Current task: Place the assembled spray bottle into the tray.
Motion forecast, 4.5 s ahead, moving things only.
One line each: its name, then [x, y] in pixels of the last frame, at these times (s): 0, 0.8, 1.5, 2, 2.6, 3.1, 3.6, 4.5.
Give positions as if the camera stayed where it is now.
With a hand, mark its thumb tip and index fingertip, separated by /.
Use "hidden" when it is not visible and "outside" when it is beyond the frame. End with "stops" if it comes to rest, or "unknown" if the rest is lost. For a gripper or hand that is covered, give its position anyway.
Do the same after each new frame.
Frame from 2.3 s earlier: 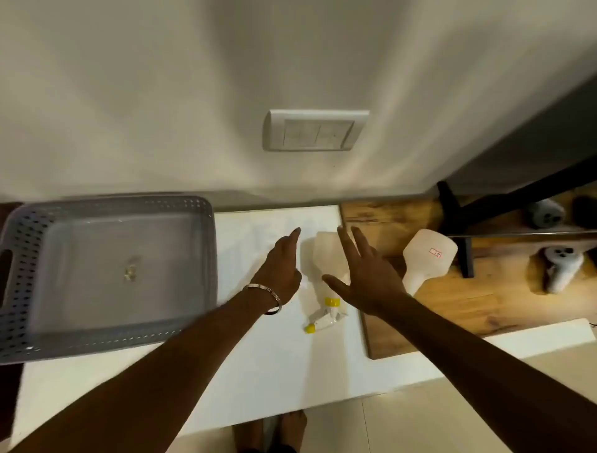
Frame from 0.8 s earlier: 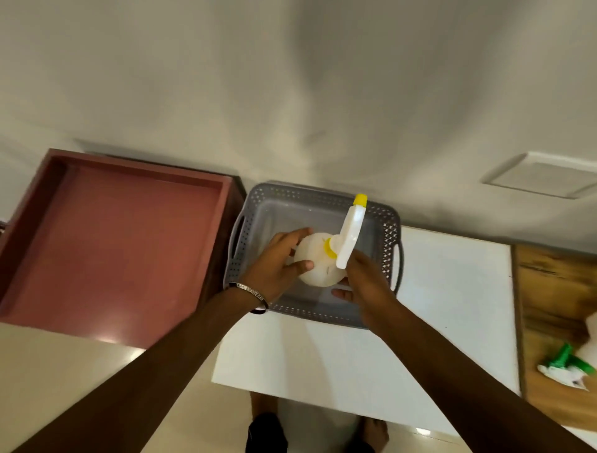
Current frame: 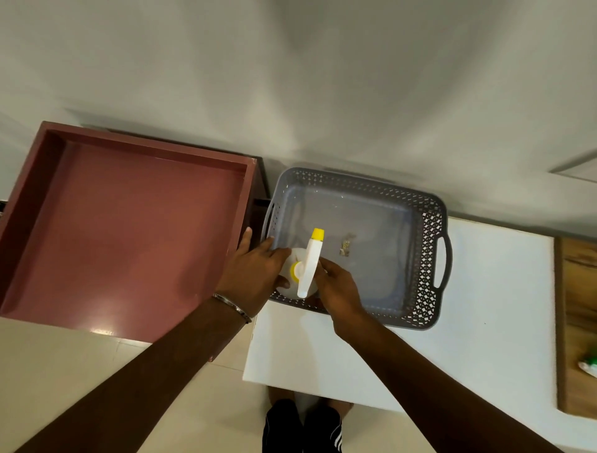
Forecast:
white spray bottle with green trigger: [590, 364] [590, 364] [590, 364] outside outside outside [466, 214] [315, 211]
left hand: [290, 276]/[292, 244] [277, 306]/[264, 305] outside outside outside outside [476, 201]/[483, 178] [298, 192]/[300, 187]
right hand: [315, 257]/[309, 257] [352, 267]/[355, 257] outside outside outside outside [530, 212]/[486, 216] [327, 196]/[321, 205]

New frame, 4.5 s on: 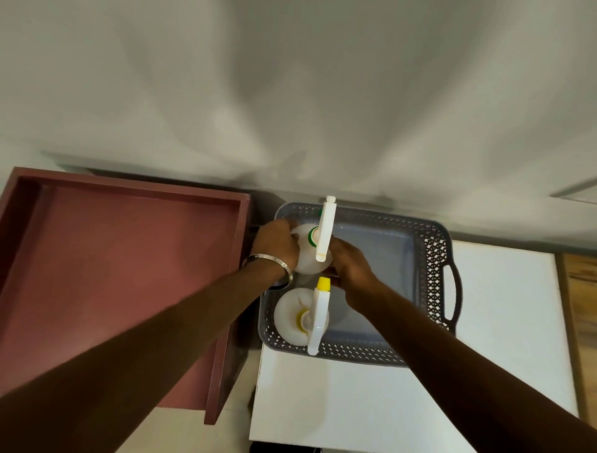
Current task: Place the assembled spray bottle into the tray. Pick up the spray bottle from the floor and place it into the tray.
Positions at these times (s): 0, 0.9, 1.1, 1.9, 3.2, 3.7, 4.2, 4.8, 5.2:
left hand: [295, 231]/[296, 224] [271, 239]/[267, 203] [233, 269]/[221, 244] outside outside outside outside outside outside
right hand: [325, 234]/[318, 241] [355, 248]/[370, 234] [354, 280]/[368, 255] outside outside outside outside outside outside

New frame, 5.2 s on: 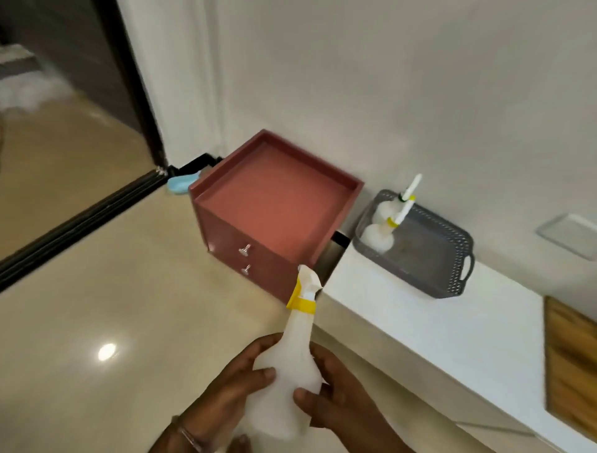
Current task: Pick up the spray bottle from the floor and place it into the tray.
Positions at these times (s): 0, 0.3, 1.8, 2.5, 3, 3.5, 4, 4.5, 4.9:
white spray bottle with yellow trigger and blue nozzle: [287, 374] [388, 288] [420, 249] [423, 244] [424, 250] stops
left hand: [279, 383]/[288, 347] [389, 272]/[393, 247] [429, 254]/[421, 229] [429, 254]/[418, 229] [382, 289]/[375, 259] [241, 432]/[223, 395] outside outside outside
right hand: [290, 398]/[297, 345] [397, 303]/[403, 267] [416, 257]/[429, 237] [420, 254]/[432, 240] [414, 288]/[428, 267] [333, 396]/[334, 357] outside outside outside

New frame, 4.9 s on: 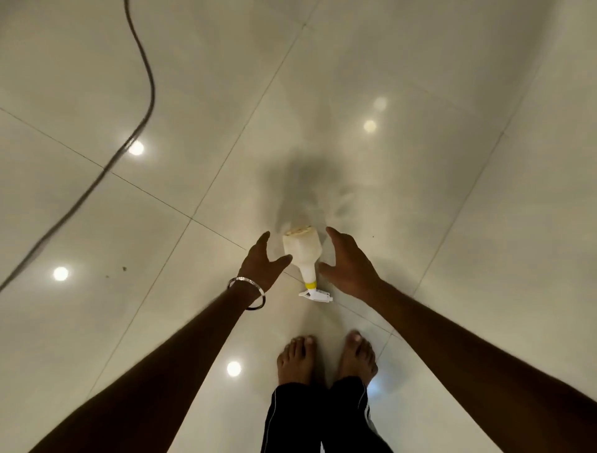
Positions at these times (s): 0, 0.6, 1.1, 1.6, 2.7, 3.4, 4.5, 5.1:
white spray bottle with white nozzle and yellow collar: [304, 254] [305, 252] [340, 249] [487, 284] outside hidden outside outside
left hand: [290, 256]/[267, 231] [306, 231]/[292, 226] [329, 211]/[341, 243] [488, 235]/[480, 246] unknown
right hand: [317, 264]/[330, 227] [292, 254]/[313, 223] [360, 235]/[357, 213] [570, 273]/[534, 249] unknown

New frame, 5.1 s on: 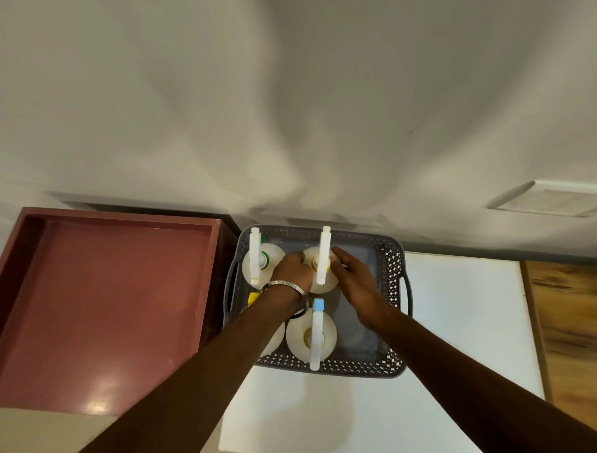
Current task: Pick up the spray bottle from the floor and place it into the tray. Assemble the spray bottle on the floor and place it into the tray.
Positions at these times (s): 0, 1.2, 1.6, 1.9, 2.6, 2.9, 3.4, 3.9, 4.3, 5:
left hand: [304, 264]/[302, 253] [328, 366]/[315, 327] outside outside outside outside outside outside outside outside
right hand: [331, 259]/[332, 250] [420, 373]/[416, 335] outside outside outside outside outside outside outside outside

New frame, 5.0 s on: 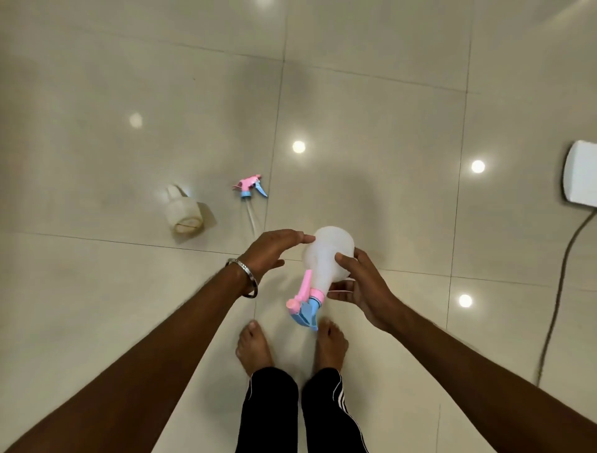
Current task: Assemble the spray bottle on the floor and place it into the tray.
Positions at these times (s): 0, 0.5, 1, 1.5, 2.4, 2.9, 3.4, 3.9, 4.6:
white spray bottle with blue head and pink trigger: [326, 260] [215, 273] outside outside hidden outside outside outside outside
left hand: [302, 234]/[315, 237] [160, 292]/[164, 255] outside outside unknown
right hand: [335, 257]/[337, 250] [208, 264]/[213, 283] outside outside unknown

